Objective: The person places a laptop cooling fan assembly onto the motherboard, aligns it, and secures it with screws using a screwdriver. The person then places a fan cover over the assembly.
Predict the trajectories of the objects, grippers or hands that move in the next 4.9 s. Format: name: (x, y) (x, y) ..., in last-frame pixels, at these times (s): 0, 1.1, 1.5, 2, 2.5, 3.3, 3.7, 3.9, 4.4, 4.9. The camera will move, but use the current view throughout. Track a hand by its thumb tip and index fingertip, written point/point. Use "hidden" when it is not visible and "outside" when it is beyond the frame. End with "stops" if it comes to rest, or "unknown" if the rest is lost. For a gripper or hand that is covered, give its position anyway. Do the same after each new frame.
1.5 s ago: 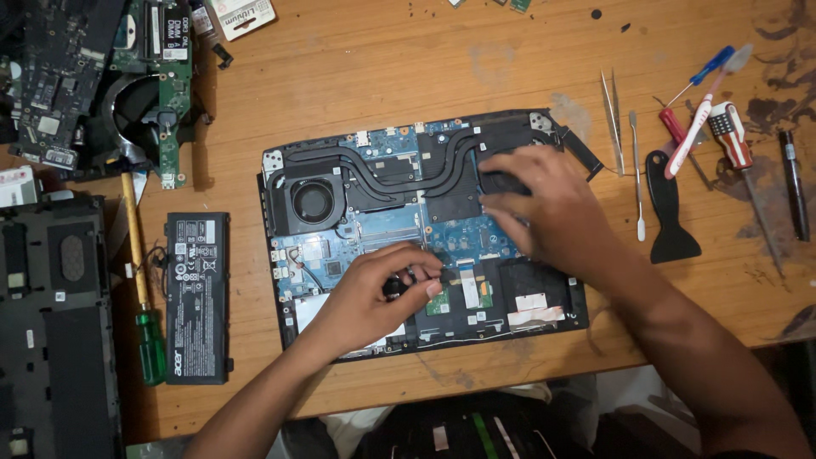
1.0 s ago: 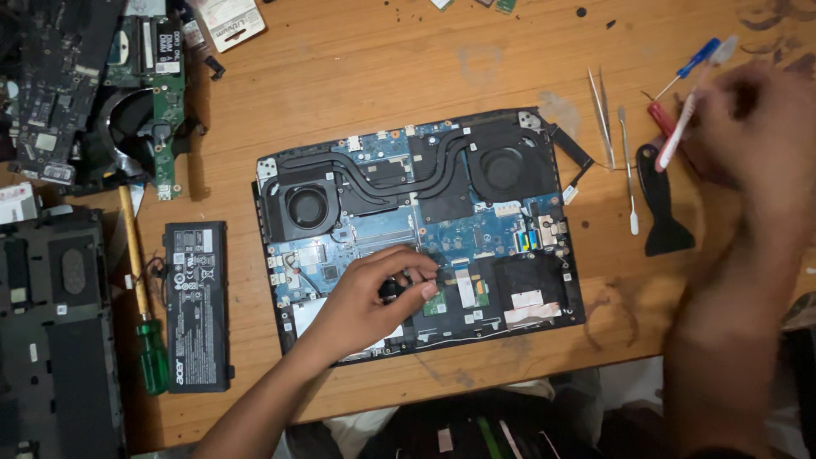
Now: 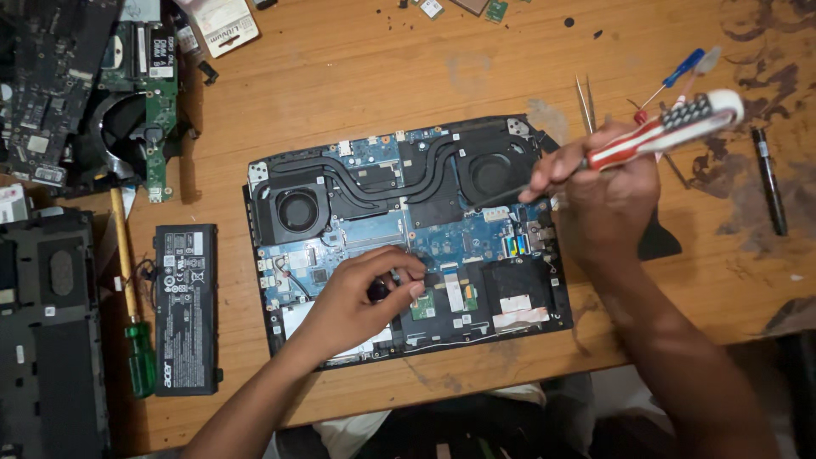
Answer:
screwdriver with stars-and-stripes handle: (631, 145) (601, 164) (601, 163) (593, 167) (480, 151) (498, 150) (501, 170) (483, 161) (498, 153) (497, 148)
left hand: (421, 290)/(420, 274) (424, 295)/(423, 277) (426, 295)/(424, 277) (425, 293)/(425, 273) (443, 207)/(441, 186) (463, 198)/(468, 177) (458, 198)/(467, 189) stops
right hand: (581, 170)/(588, 142) (547, 175)/(558, 163) (548, 179)/(560, 164) (541, 183)/(550, 167) (459, 184)/(464, 169) (467, 182)/(470, 171) (456, 200)/(476, 179) (465, 193)/(471, 174) (479, 178)/(478, 169) (482, 170)/(480, 166)

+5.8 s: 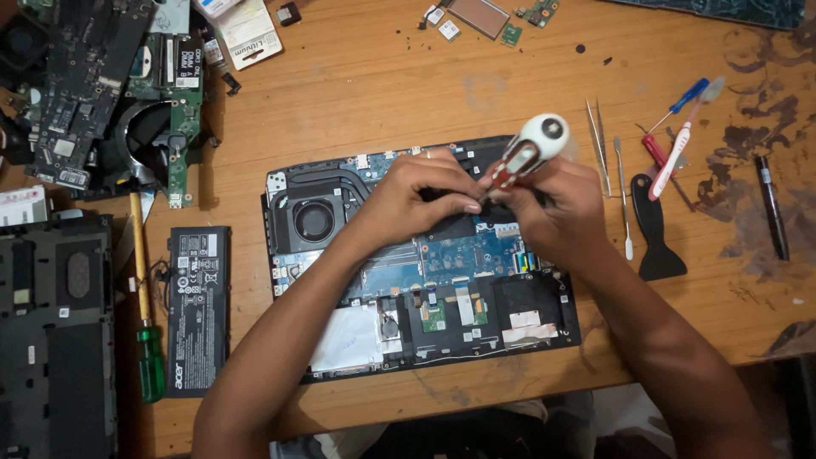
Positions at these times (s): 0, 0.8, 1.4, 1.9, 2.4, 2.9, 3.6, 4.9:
screwdriver with stars-and-stripes handle: (514, 163) (515, 162) (514, 171) (511, 178) (514, 186) (513, 173) (518, 166) (509, 170)
right hand: (497, 184)/(496, 179) (489, 192)/(496, 181) (483, 202)/(483, 186) (483, 200)/(487, 192) (474, 211)/(491, 194) (486, 199)/(485, 187) (489, 194)/(488, 186) (473, 214)/(474, 203)

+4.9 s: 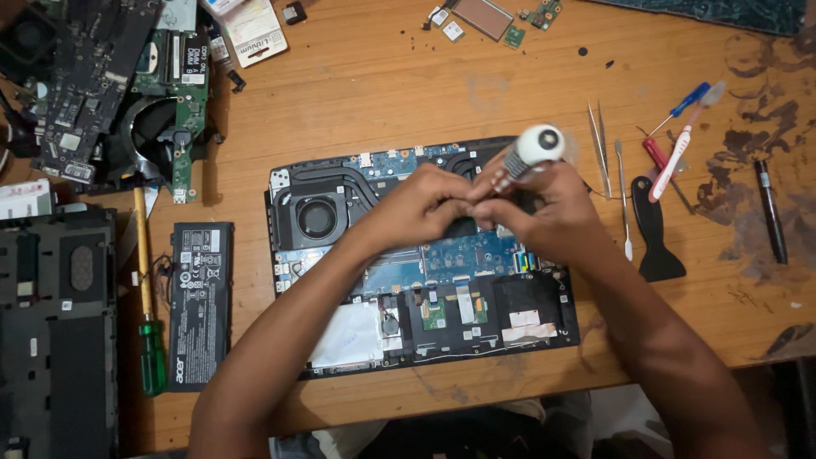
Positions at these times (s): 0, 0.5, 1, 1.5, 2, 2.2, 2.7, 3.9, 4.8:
screwdriver with stars-and-stripes handle: (515, 167) (522, 175) (523, 167) (504, 151) (515, 153) (507, 161) (529, 151) (500, 160) (503, 166)
left hand: (474, 205)/(492, 208) (471, 207)/(486, 203) (471, 204)/(485, 203) (477, 206)/(481, 204) (481, 209)/(489, 204) (485, 216)/(472, 206) (482, 206)/(487, 200) (473, 205)/(488, 175) (481, 207)/(488, 196)
right hand: (479, 210)/(480, 199) (467, 211)/(490, 190) (469, 211)/(502, 186) (483, 201)/(490, 182) (489, 194)/(486, 180) (490, 191)/(475, 191) (490, 191)/(478, 157) (484, 203)/(482, 175) (484, 191)/(478, 179)

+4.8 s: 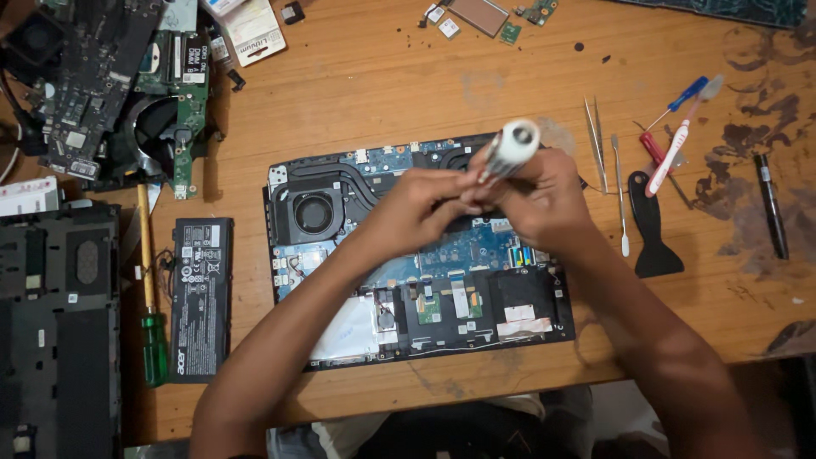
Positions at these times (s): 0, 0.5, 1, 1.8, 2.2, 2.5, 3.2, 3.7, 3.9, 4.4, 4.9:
left hand: (478, 203)/(486, 192) (483, 210)/(469, 188) (473, 204)/(465, 195) (485, 214)/(454, 200) (477, 207)/(470, 195) (482, 208)/(462, 196) (475, 207)/(467, 197) (481, 206)/(459, 197) (486, 209)/(455, 198) (462, 200)/(463, 186) (478, 209)/(461, 189)
right hand: (481, 188)/(475, 176) (469, 186)/(466, 174) (474, 199)/(479, 171) (480, 185)/(483, 172) (483, 189)/(478, 183) (483, 185)/(489, 178) (482, 191)/(486, 189) (477, 194)/(485, 170) (486, 182)/(485, 177) (477, 199)/(475, 179) (481, 180)/(472, 180)

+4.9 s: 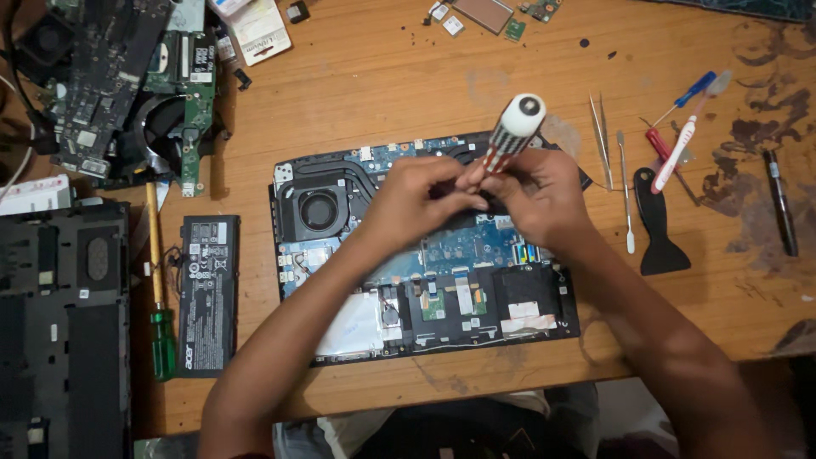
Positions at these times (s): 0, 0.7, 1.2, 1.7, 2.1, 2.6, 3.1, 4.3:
screwdriver with stars-and-stripes handle: (504, 147) (472, 170) (466, 181) (464, 179) (469, 186) (527, 132) (524, 133) (530, 160)
left hand: (482, 205)/(465, 185) (443, 217)/(440, 201) (436, 219)/(440, 207) (439, 221)/(444, 211) (436, 222)/(442, 210) (475, 194)/(482, 183) (475, 196)/(482, 183) (472, 200)/(473, 187)
right hand: (485, 176)/(476, 176) (454, 195)/(454, 192) (431, 227)/(445, 192) (439, 222)/(447, 190) (438, 221)/(446, 205) (497, 161)/(487, 164) (493, 166)/(483, 169) (479, 191)/(471, 171)

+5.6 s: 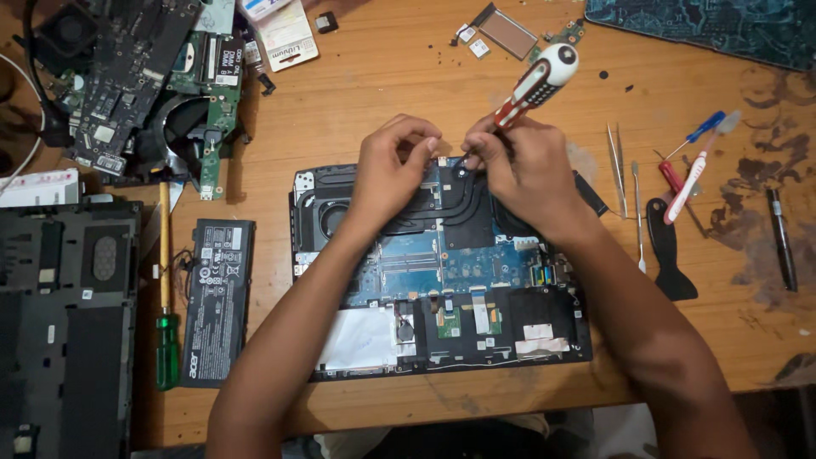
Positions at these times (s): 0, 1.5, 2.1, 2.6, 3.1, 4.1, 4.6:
screwdriver with stars-and-stripes handle: (516, 107) (462, 103) (473, 112) (480, 111) (476, 104) (485, 96) (463, 114)
left hand: (434, 142)/(435, 138) (458, 158)/(464, 142) (454, 162)/(453, 143) (454, 156)/(456, 151) (452, 162)/(455, 142) (361, 143)/(367, 138) (366, 166)/(365, 139)
right hand: (473, 131)/(473, 141) (459, 142)/(451, 126) (452, 152)/(467, 135) (458, 153)/(452, 133) (457, 146)/(447, 140) (450, 136)/(444, 139) (437, 153)/(437, 161)

